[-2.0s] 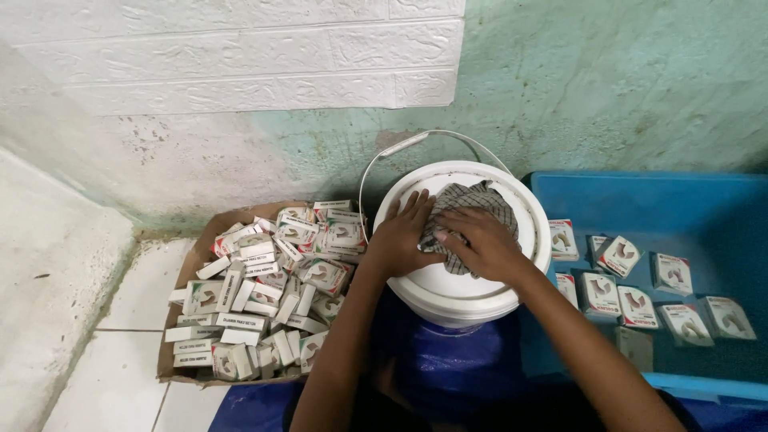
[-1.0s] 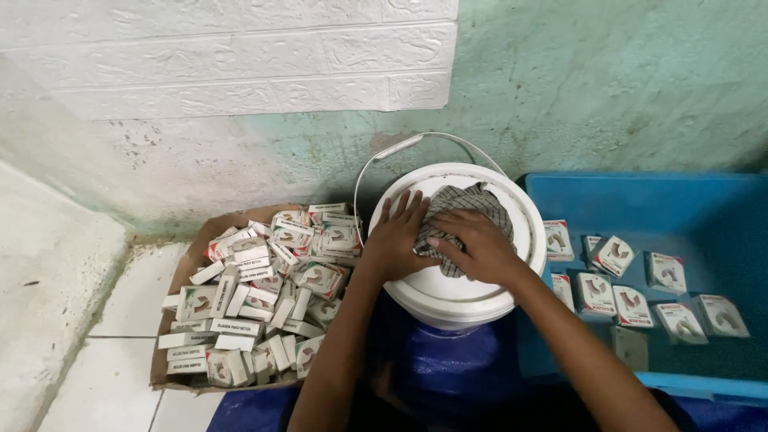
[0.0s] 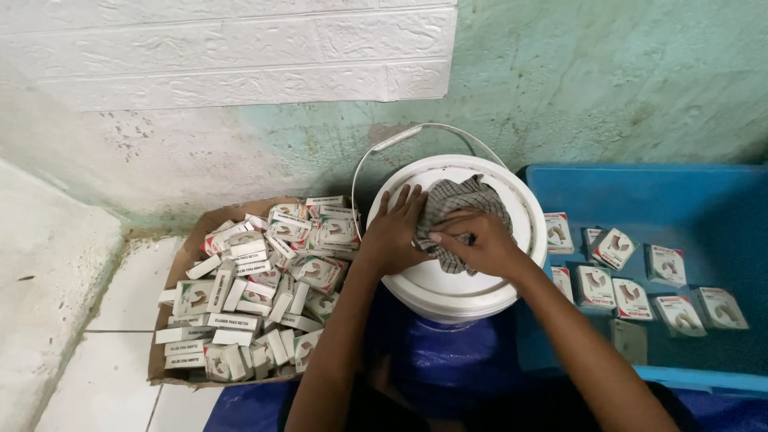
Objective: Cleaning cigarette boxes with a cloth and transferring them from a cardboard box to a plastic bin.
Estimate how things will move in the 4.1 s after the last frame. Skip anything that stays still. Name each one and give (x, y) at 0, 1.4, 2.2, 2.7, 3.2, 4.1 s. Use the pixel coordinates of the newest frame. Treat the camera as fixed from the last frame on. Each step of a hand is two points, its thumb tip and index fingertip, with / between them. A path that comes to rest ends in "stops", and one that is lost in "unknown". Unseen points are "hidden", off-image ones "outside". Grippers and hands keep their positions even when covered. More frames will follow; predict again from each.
right hand: (439, 237)/(437, 241) (431, 230)/(426, 227) (441, 228)/(436, 236) (433, 231)/(429, 231) (445, 224)/(442, 235) (432, 234)/(435, 245)

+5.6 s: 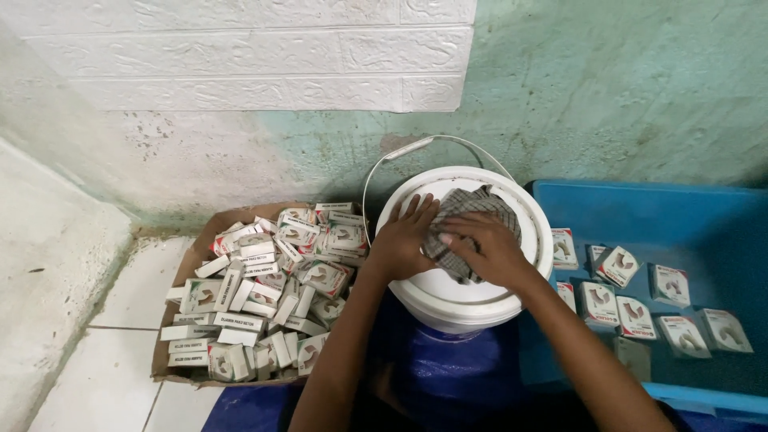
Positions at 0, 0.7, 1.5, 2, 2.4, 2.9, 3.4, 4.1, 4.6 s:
right hand: (447, 237)/(441, 232) (443, 237)/(439, 235) (444, 242)/(440, 247) (452, 227)/(445, 242) (449, 231)/(438, 235) (450, 236)/(441, 247) (442, 244)/(432, 239) (445, 240)/(436, 243) (444, 241)/(437, 235)

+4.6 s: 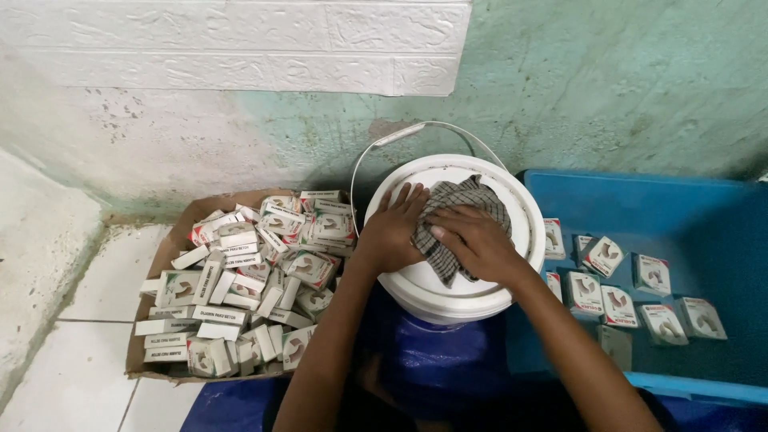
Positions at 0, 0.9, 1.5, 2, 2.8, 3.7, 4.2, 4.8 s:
left hand: (422, 253)/(426, 190) (430, 259)/(428, 189) (432, 255)/(426, 188) stops
right hand: (436, 229)/(428, 223) (440, 234)/(436, 243) (434, 230)/(426, 226) (441, 224)/(434, 232) (431, 230)/(424, 220) (444, 213)/(457, 251) (440, 220)/(430, 227) (448, 219)/(437, 223)

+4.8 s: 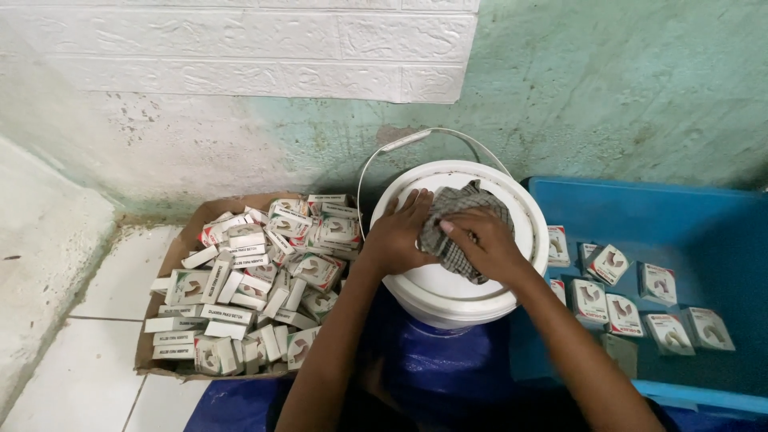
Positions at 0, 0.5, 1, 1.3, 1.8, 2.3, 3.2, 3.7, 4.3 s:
right hand: (451, 224)/(441, 228) (435, 239)/(429, 224) (439, 232)/(433, 243) (434, 236)/(427, 228) (448, 225)/(442, 234) (433, 236)/(425, 229) (444, 227)/(443, 245) (440, 227)/(434, 222) (445, 222)/(453, 250)

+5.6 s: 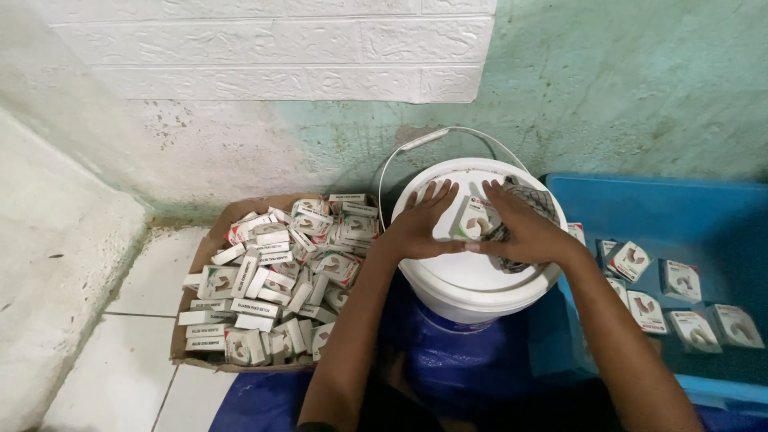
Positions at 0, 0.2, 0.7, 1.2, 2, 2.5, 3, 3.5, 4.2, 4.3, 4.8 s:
grey checkered cloth: (526, 216) (523, 218) (522, 225) (503, 231) (496, 235) (484, 247) (488, 247) (488, 246) (487, 243) stops
small white cigarette box with rooster print: (475, 221) (475, 223) (467, 221) (463, 231) (466, 239) (458, 238) (458, 235) (461, 233) (457, 234) stops
left hand: (469, 248)/(456, 186) (469, 254)/(463, 184) (466, 255)/(461, 195) (447, 244)/(456, 226) (464, 269)/(450, 215) (468, 268)/(451, 211) (463, 268)/(453, 205) (467, 264)/(455, 203) stops
right hand: (473, 247)/(485, 183) (478, 256)/(478, 200) (463, 229)/(460, 195) (471, 237)/(471, 190) (490, 211)/(492, 199) (466, 237)/(460, 230) (483, 233)/(467, 232) (470, 242)/(469, 234) (459, 253)/(455, 244) (467, 242)/(465, 240) (458, 244)/(455, 217)

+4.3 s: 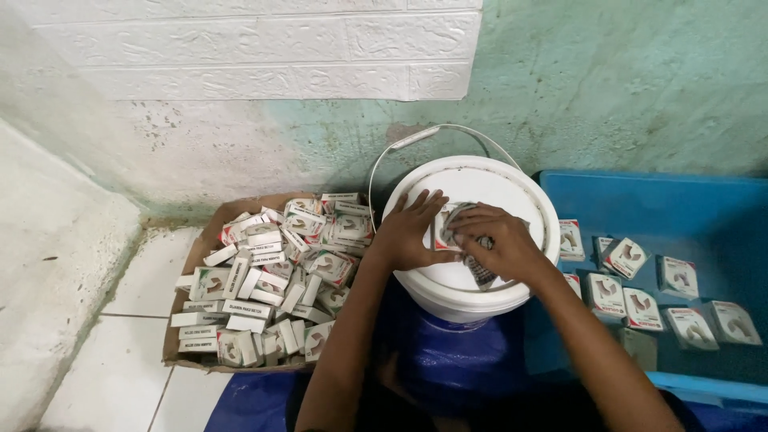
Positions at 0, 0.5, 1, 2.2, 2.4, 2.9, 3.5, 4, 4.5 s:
right hand: (457, 240)/(455, 237) (447, 241)/(445, 214) (453, 246)/(461, 250) (449, 238)/(448, 230) (463, 228)/(458, 237) (451, 237)/(449, 242) (450, 236)/(443, 228) (461, 229)/(458, 247) (453, 229)/(448, 226)

